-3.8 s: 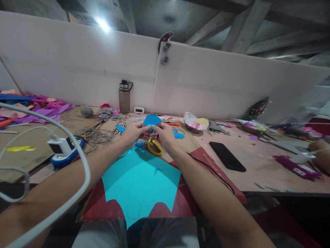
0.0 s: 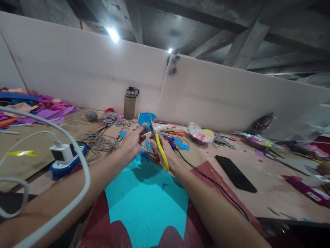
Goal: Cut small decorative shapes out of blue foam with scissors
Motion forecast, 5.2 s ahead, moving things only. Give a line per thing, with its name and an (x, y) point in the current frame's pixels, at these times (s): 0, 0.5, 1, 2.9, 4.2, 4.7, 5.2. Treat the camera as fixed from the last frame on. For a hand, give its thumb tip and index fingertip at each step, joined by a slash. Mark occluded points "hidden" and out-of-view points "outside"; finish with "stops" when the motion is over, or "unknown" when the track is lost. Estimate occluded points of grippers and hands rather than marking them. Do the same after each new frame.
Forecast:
yellow-handled scissors: (157, 141) (157, 141) (158, 141) hidden (157, 145) (156, 148) (157, 148)
small blue foam piece: (146, 121) (146, 121) (147, 121) (146, 121) (142, 128) (139, 132) (139, 132)
left hand: (147, 124)/(142, 126) (147, 125)/(144, 127) (147, 125)/(144, 127) (147, 124)/(139, 128) (140, 131)/(135, 130) (136, 136)/(130, 134) (135, 137)/(131, 132)

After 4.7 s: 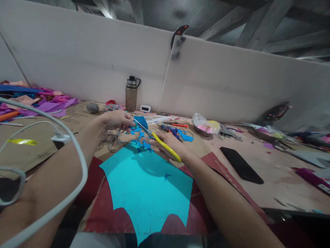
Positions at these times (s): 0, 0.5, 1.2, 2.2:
yellow-handled scissors: (157, 139) (158, 139) (159, 141) (164, 130)
left hand: (137, 127)/(130, 125) (136, 128)/(132, 123) (137, 130)/(130, 127) (142, 122)/(136, 121)
right hand: (147, 143)/(155, 145) (149, 141)/(156, 146) (149, 143)/(157, 146) (153, 129)/(158, 133)

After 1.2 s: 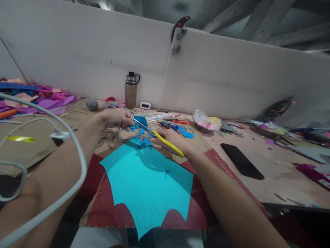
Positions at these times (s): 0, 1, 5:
yellow-handled scissors: (159, 137) (164, 127) (162, 127)
small blue foam piece: (140, 122) (139, 117) (148, 112)
left hand: (136, 127)/(130, 124) (141, 119)/(135, 117) (147, 111)/(147, 111)
right hand: (149, 140)/(157, 143) (153, 126)/(158, 129) (152, 126)/(154, 129)

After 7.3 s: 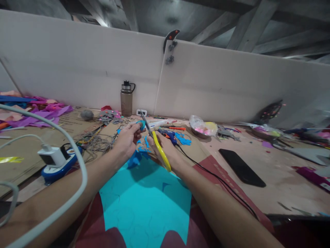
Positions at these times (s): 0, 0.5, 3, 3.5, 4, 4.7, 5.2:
yellow-handled scissors: (155, 140) (155, 139) (158, 138) (157, 138) (158, 135) stops
small blue foam piece: (142, 125) (142, 125) (142, 124) (142, 123) (142, 124) (149, 141) (150, 143)
left hand: (142, 124)/(139, 125) (141, 124)/(139, 125) (142, 122)/(141, 123) (142, 122)/(141, 122) (143, 123)/(142, 124) (153, 142)/(149, 144) (150, 144)/(149, 146)

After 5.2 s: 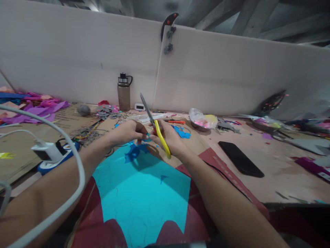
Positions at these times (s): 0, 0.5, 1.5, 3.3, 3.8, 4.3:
yellow-handled scissors: (157, 127) (156, 128) (155, 131) (152, 134) stops
small blue foam piece: (147, 137) (153, 128) (143, 116) (139, 114) stops
left hand: (147, 138)/(146, 140) (154, 128)/(150, 131) (144, 117)/(141, 119) (139, 114)/(137, 117) stops

